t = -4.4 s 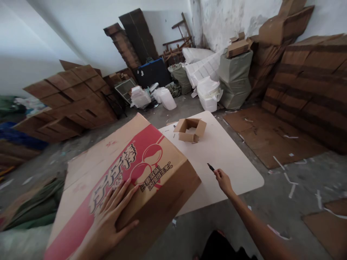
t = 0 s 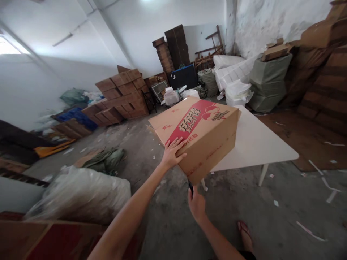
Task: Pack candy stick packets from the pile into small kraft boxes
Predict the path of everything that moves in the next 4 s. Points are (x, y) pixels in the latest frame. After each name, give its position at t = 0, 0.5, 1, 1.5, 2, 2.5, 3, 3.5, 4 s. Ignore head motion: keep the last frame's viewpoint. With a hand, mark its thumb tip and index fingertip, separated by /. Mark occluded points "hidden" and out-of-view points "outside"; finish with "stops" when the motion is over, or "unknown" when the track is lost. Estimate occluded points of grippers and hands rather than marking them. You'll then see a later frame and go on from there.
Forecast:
large cardboard carton with red stripe: (195, 137) (195, 136) (195, 134) (196, 132) (197, 126) (201, 121) stops
black utility knife: (191, 188) (192, 185) (192, 182) (197, 178) (241, 130) (250, 136) (253, 135) (256, 140) (256, 140)
left hand: (186, 153)/(186, 140) (186, 153)/(186, 140) (186, 153)/(186, 139) (185, 150)/(185, 138) (200, 138)/(198, 122) (202, 135)/(199, 121) (204, 134)/(199, 121) (205, 132)/(200, 120) (205, 131)/(200, 119)
right hand: (191, 187)/(191, 188) (197, 193)/(195, 192) (192, 181)/(191, 184) (199, 178)/(196, 178) (241, 132)/(239, 134) (250, 139)/(250, 140) (253, 139)/(252, 140) (236, 133)/(235, 131) (238, 133)/(237, 131)

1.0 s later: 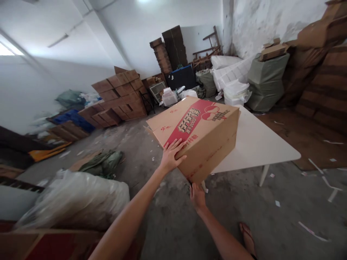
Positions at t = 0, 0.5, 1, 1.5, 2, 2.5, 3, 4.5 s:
large cardboard carton with red stripe: (194, 136) (195, 133) (196, 127) (201, 122) (201, 121) (197, 124) (198, 122) (201, 118)
black utility knife: (191, 186) (197, 181) (241, 130) (250, 137) (252, 136) (256, 141) stops
left hand: (185, 155)/(185, 141) (184, 153)/(184, 140) (200, 139)/(197, 123) (202, 137)/(199, 121) (203, 135)/(198, 121) (204, 133)/(199, 121) (205, 132)/(199, 120) (228, 117)/(212, 110)
right hand: (192, 185)/(191, 187) (199, 181)/(196, 181) (241, 132)/(239, 134) (250, 139)/(250, 141) (253, 139)/(251, 140) (236, 133)/(235, 131) (238, 133)/(237, 131) (231, 139)/(232, 142)

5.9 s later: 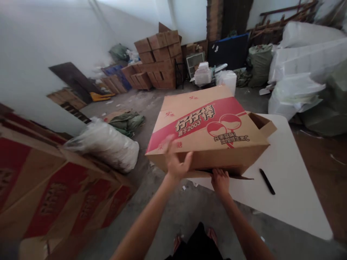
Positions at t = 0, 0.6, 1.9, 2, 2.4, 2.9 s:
large cardboard carton with red stripe: (203, 132) (209, 134) (201, 132) (200, 131) (200, 137) (193, 141)
left hand: (187, 154)/(174, 143) (169, 174)/(170, 178) (192, 156)/(183, 139) (191, 154)/(182, 138) (195, 140)/(184, 129) (168, 136)/(163, 129)

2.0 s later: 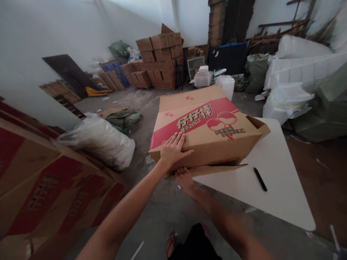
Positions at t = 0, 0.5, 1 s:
large cardboard carton with red stripe: (202, 129) (201, 136) (194, 138)
left hand: (193, 150)/(185, 134) (196, 137)/(187, 126) (171, 132)/(166, 125)

